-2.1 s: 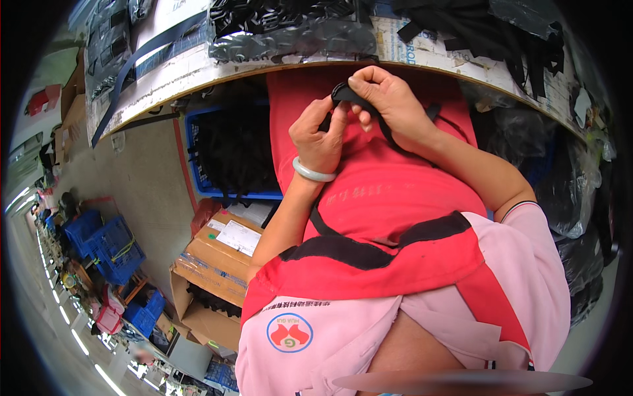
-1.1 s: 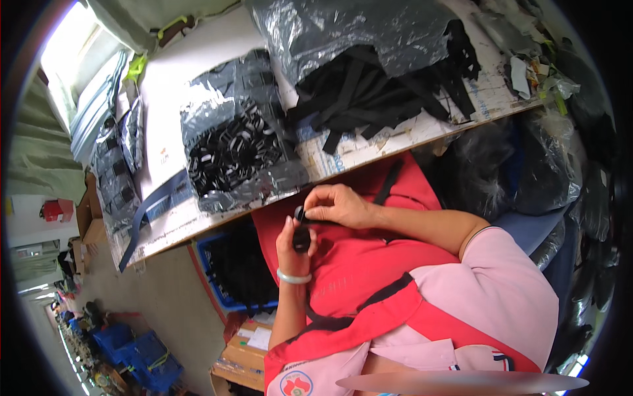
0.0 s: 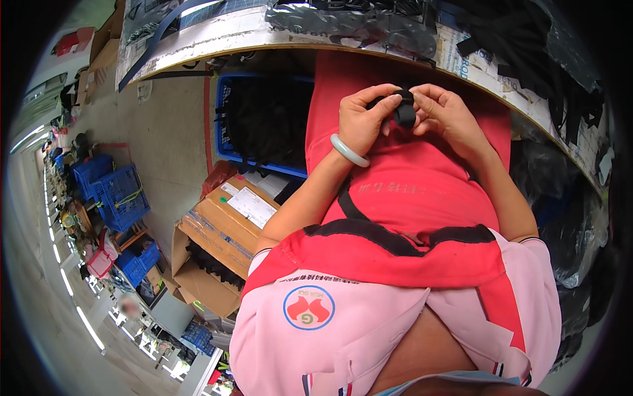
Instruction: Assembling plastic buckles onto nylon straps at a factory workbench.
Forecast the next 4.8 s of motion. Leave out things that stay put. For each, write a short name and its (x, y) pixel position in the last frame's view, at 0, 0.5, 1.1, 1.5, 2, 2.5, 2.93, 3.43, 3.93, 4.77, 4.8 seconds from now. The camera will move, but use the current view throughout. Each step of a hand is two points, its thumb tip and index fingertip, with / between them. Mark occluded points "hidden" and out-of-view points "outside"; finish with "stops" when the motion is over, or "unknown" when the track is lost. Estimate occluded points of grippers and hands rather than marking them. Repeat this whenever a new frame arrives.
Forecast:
black nylon strap: (405, 115) (385, 110) (305, 102) hidden hidden hidden hidden hidden hidden hidden hidden
black plastic buckle: (404, 97) (384, 98) (258, 129) hidden hidden hidden hidden hidden hidden hidden hidden
black nylon strap: hidden hidden hidden hidden hidden (522, 91) (525, 93) (493, 157) (446, 155) (441, 145) (441, 145)
black plastic buckle: hidden hidden hidden (371, 129) (389, 111) (408, 110) (412, 113) (396, 105) (405, 98) (411, 94) (412, 95)
left hand: (397, 98)/(400, 91) (377, 102)/(381, 93) (256, 141)/(254, 127) (389, 141)/(387, 86) (380, 106)/(387, 121) (403, 107)/(409, 110) (408, 113)/(413, 113) (391, 112)/(397, 107) (399, 110)/(401, 98) (404, 105)/(405, 95) (405, 106)/(406, 96)
right hand: (415, 97)/(409, 94) (392, 120)/(389, 102) (384, 94)/(383, 99) (372, 123)/(369, 123) (445, 92)/(445, 84) (485, 104)/(490, 94) (494, 103)/(498, 93) (417, 135)/(413, 140) (423, 101)/(419, 111) (429, 91)/(426, 100) (431, 89)/(427, 98)

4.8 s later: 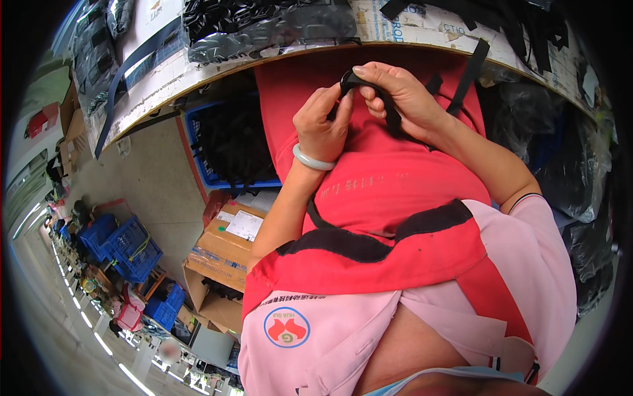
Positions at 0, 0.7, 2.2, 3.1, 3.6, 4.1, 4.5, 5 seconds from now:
black nylon strap: (395, 121) (442, 93) (325, 125) hidden hidden hidden hidden hidden
black plastic buckle: (348, 80) (344, 85) (299, 165) hidden hidden hidden hidden hidden
black nylon strap: hidden hidden hidden (386, 118) (388, 119) (385, 115) (352, 99) (330, 98)
black plastic buckle: hidden hidden hidden (325, 91) (329, 85) (335, 87) (338, 83) (331, 119)
left hand: (346, 94)/(343, 83) (337, 82)/(346, 83) (285, 159)/(290, 159) (331, 97)/(334, 86) (334, 98)/(328, 87) (329, 91)/(335, 86) (334, 92)/(332, 82) (320, 122)/(324, 113)
right hand: (364, 67)/(364, 78) (353, 90)/(349, 81) (384, 46)/(390, 39) (341, 87)/(344, 102) (340, 75)/(339, 87) (346, 93)/(341, 88) (349, 88)/(350, 78) (349, 71)/(349, 77)

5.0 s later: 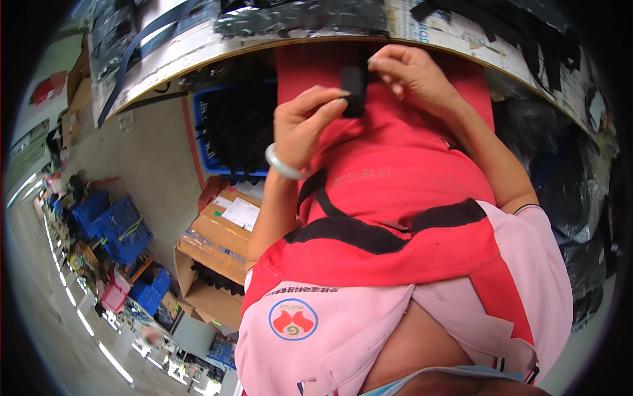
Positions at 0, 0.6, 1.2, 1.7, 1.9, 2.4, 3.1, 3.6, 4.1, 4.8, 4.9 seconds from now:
handful of black plastic buckles: hidden hidden outside (322, 2) (351, 21) (367, 70) (371, 69) (351, 47) (346, 48) (360, 62) (361, 65)
black nylon strap: hidden hidden hidden hidden hidden outside outside (455, 7) (440, 72) (420, 81) (417, 77)
black plastic buckle: hidden hidden hidden (349, 25) (373, 25) (405, 75) (394, 44) (378, 21) (373, 23) (385, 35) (385, 38)
left hand: (341, 107)/(345, 98) (259, 71)/(252, 53) outside outside (362, 7)/(365, 0) (397, 74)/(396, 69) (381, 41)/(386, 52) (373, 28)/(378, 30) (374, 35)/(368, 24) (375, 49)/(373, 35) (374, 53)/(373, 38)
right hand: (374, 62)/(373, 69) (379, 72)/(378, 74) (378, 82)/(377, 80) (376, 44)/(371, 30) (387, 32)/(384, 21) (413, 64)/(409, 63) outside outside (412, 31)/(404, 43) (406, 26)/(400, 37) (402, 24)/(387, 33)

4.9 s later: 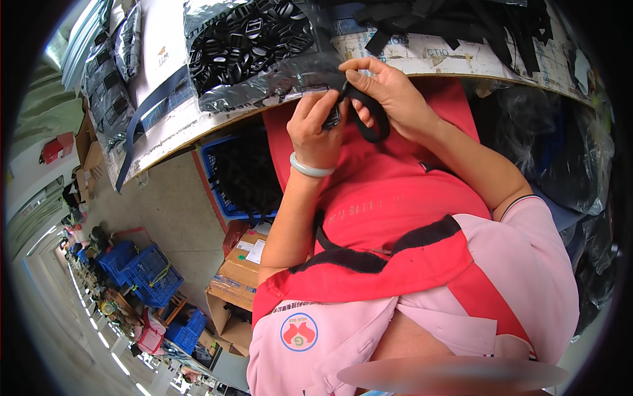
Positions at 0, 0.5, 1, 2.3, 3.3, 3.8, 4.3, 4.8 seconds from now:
handful of black plastic buckles: (330, 119) (324, 120) (316, 127) (318, 176) (318, 151) (314, 141) (320, 143) (332, 145)
black nylon strap: (380, 121) (350, 100) (354, 118) hidden hidden hidden hidden hidden
black plastic buckle: (345, 88) (339, 91) (345, 104) hidden hidden hidden hidden hidden
black nylon strap: hidden hidden hidden hidden (340, 63) (372, 137) (371, 139) (347, 122)
black plastic buckle: hidden hidden hidden (334, 142) (319, 116) (325, 110) (329, 114) (335, 114)
left hand: (341, 103)/(335, 91) (335, 97)/(337, 92) (338, 111)/(337, 102) (323, 141)/(341, 152) (317, 123)/(327, 121) (328, 122)/(323, 112) (332, 127)/(327, 118) (333, 118)/(340, 115)
right hand: (355, 72)/(346, 82) (360, 107)/(361, 101) (356, 97)/(361, 107) (343, 139)/(331, 135) (349, 51)/(346, 43) (339, 108)/(340, 115) (336, 107)/(333, 110) (346, 113)/(341, 110)

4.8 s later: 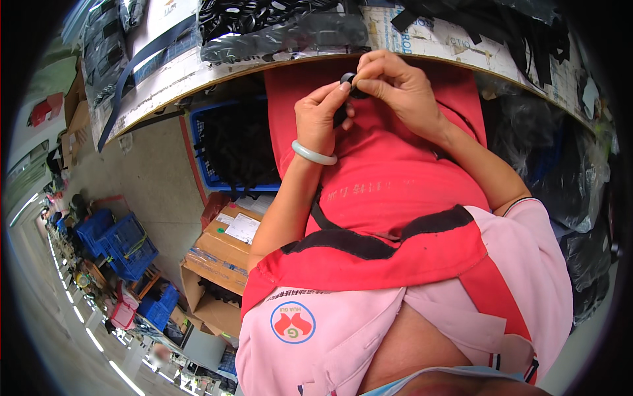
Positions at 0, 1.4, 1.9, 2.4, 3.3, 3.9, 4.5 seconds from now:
handful of black plastic buckles: (339, 115) hidden (324, 139) (332, 140) (343, 121) (341, 116) (338, 110)
black nylon strap: (360, 91) (290, 126) hidden hidden hidden hidden hidden
black plastic buckle: (348, 81) (254, 161) hidden hidden hidden hidden hidden
black nylon strap: hidden hidden hidden hidden (396, 129) (389, 107) (371, 95)
black plastic buckle: hidden hidden hidden (342, 118) (354, 85) (353, 79) (349, 80)
left hand: (344, 86)/(351, 85) (241, 159)/(247, 153) (319, 103)/(336, 98) (332, 105)/(351, 126) (349, 91)/(356, 90) (352, 94)/(350, 83) (347, 80)/(352, 79)
right hand: (363, 80)/(359, 76) (356, 83)/(355, 88) (327, 127)/(317, 120) (357, 115)/(343, 107) (374, 103)/(378, 109) (370, 70)/(360, 75) (375, 86)/(376, 84)

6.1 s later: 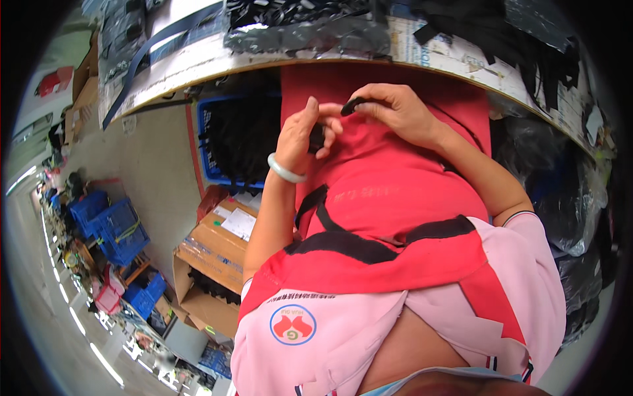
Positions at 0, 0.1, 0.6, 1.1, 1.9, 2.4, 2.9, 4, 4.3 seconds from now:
handful of black plastic buckles: (315, 139) (329, 147) (340, 124) (344, 127) (343, 105) (345, 109) (350, 121) hidden hidden
black nylon strap: hidden hidden hidden outside (409, 120) (407, 118) (378, 103) (361, 95) (270, 134)
black plastic buckle: (350, 107) (352, 118) (356, 100) (360, 103) (364, 80) (365, 84) (365, 89) (354, 116) (222, 158)
left hand: (314, 98)/(343, 108) (339, 113)/(351, 126) (345, 96)/(352, 107) (352, 100)/(359, 109) (366, 94)/(362, 82) (363, 99)/(363, 88) (357, 89)/(368, 93) (343, 115)/(350, 108) (201, 166)/(196, 151)
right hand: (360, 112)/(352, 107) (365, 117)/(353, 110) (454, 21)/(453, 7) outside (383, 84)/(381, 97) (379, 78)/(378, 87) (376, 93)/(372, 86) (373, 82)/(372, 90) (370, 101)/(372, 106)

